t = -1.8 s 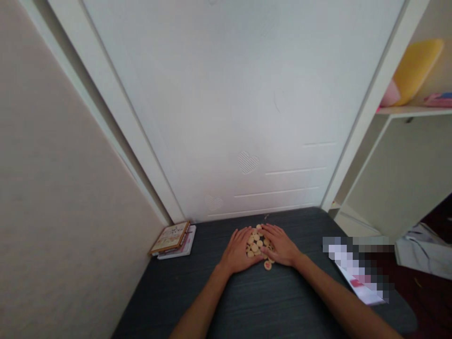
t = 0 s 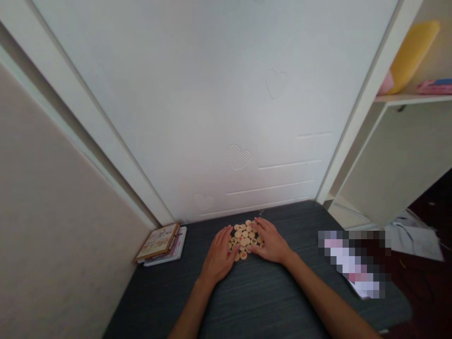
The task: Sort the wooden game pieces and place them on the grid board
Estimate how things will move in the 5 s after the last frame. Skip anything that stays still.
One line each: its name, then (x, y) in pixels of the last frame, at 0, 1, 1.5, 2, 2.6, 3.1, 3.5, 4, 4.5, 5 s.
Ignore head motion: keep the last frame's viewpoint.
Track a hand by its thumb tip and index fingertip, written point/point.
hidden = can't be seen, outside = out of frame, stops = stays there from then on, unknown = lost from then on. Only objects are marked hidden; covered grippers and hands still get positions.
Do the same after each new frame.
left hand: (237, 246)/(234, 229) (231, 242)/(232, 235) (232, 244)/(232, 237) (242, 253)/(235, 236) (238, 257)/(235, 243) (236, 255)/(233, 242) (229, 258)/(233, 243) (230, 254)/(233, 242) (239, 251)/(239, 239) (241, 246)/(242, 238)
right hand: (250, 250)/(250, 225) (268, 233)/(266, 226) (272, 230)/(270, 227) (272, 230)/(270, 229) (270, 234)/(267, 231) stops

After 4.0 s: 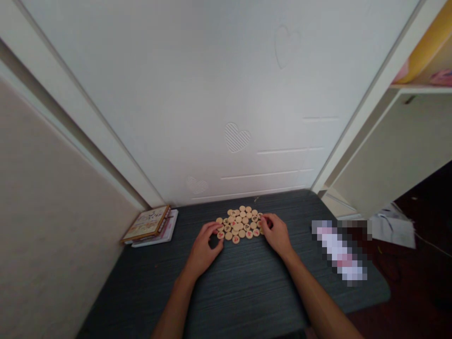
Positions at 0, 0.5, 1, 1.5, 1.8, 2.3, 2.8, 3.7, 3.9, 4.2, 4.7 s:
wooden disc with red character: hidden hidden hidden hidden hidden (233, 225) (229, 225) (242, 236) (242, 236) (234, 233) (209, 235)
left hand: (221, 238)/(224, 227) (231, 236)/(231, 224) (233, 231)/(234, 223) (236, 229)/(237, 223) (238, 232)/(238, 225) (235, 229)/(233, 223) (229, 230)/(225, 222) (241, 242)/(244, 236) (242, 243)/(245, 233) (234, 239)/(234, 231) (209, 240)/(211, 234)
right hand: (263, 219)/(260, 218) (263, 219)/(261, 218) (264, 219)/(261, 218) (263, 219)/(261, 218) (263, 219)/(261, 218) (263, 218)/(261, 218) (264, 225)/(261, 222) (245, 240)/(245, 234) (246, 239)/(245, 233) (250, 236)/(247, 234) (267, 227)/(264, 227)

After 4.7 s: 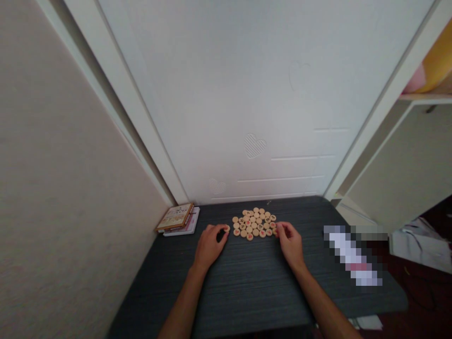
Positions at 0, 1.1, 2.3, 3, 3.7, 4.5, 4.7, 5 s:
round wooden game piece: hidden hidden (243, 214) (255, 218) (256, 220) (277, 210) stops
left hand: (226, 234)/(228, 229) (227, 236)/(230, 230) (246, 218)/(244, 213) (255, 223)/(257, 218) (254, 222)/(255, 218) (242, 220)/(241, 212) stops
right hand: (279, 225)/(276, 226) (280, 224)/(277, 227) (276, 204)/(274, 207) (259, 222)/(256, 218) (259, 226)/(254, 216) (278, 213)/(275, 206) (277, 214)/(274, 210) (277, 215)/(273, 211)

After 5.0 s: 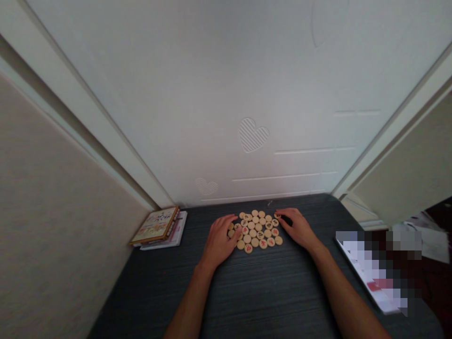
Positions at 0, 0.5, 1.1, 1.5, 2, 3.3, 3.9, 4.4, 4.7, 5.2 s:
left hand: (239, 228)/(239, 220) (240, 228)/(239, 219) (240, 228)/(239, 219) (251, 236)/(253, 222) (255, 236)/(255, 222) (244, 233)/(240, 217) (255, 257)/(245, 216) (255, 250)/(246, 215) stops
right hand: (281, 220)/(276, 215) (281, 219)/(275, 215) (284, 219)/(276, 215) (283, 220)/(275, 218) (283, 217)/(276, 215) (280, 217)/(276, 214) (267, 256)/(266, 215) (267, 251)/(267, 214) stops

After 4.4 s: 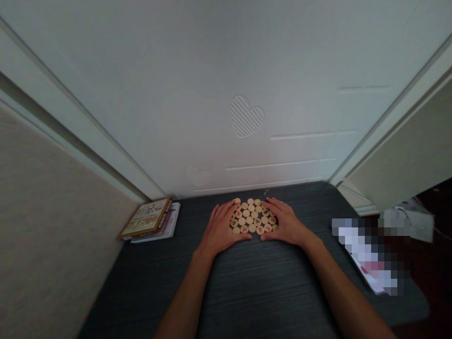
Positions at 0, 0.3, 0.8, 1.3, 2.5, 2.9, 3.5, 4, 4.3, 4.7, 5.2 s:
brown printed box lid: (146, 218) (146, 218) (146, 218) (146, 218) (149, 218) (148, 212) (141, 205) (146, 216) (147, 216) (151, 221) (151, 223)
white box tray with red grid sheet: (161, 227) (161, 227) (161, 227) (161, 227) (161, 227) (160, 229) (163, 283) stops
left hand: (251, 239)/(241, 205) (250, 236)/(241, 203) (248, 237)/(238, 205) (230, 239)/(221, 221) (164, 231)/(150, 219) (149, 230)/(146, 216) (118, 224)/(118, 211) (126, 223)/(114, 218) (140, 226)/(120, 216) (154, 231)/(136, 217) (169, 248)/(165, 236)
right hand: (262, 239)/(262, 204) (261, 238)/(261, 203) (261, 237)/(263, 204) (265, 238)/(271, 207) (279, 225)/(279, 212) (281, 223)/(281, 213) stops

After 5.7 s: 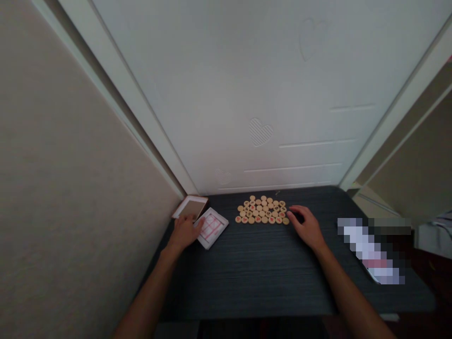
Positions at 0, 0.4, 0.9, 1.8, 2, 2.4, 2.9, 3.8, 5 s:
white box tray with red grid sheet: (211, 228) (211, 228) (212, 230) (272, 284) (270, 275) (266, 268) (263, 258) stops
wooden disc with dark character: (285, 220) (285, 220) (285, 220) (285, 220) (285, 220) (285, 220) (285, 220) (286, 222) (295, 228)
left hand: (202, 221)/(195, 217) (202, 219)/(195, 212) (199, 230)/(197, 226) (256, 273)/(255, 259) (260, 285)/(257, 258) (258, 291)/(254, 251) (256, 283)/(253, 243) (255, 279)/(249, 239) (252, 270)/(248, 239)
right hand: (289, 214)/(289, 209) (289, 214)/(289, 210) (293, 213)/(292, 208) (284, 266)/(280, 252) (285, 265)/(280, 253) (282, 264)/(276, 247) (278, 257)/(273, 241) (285, 226)/(285, 222) (296, 231)/(295, 223)

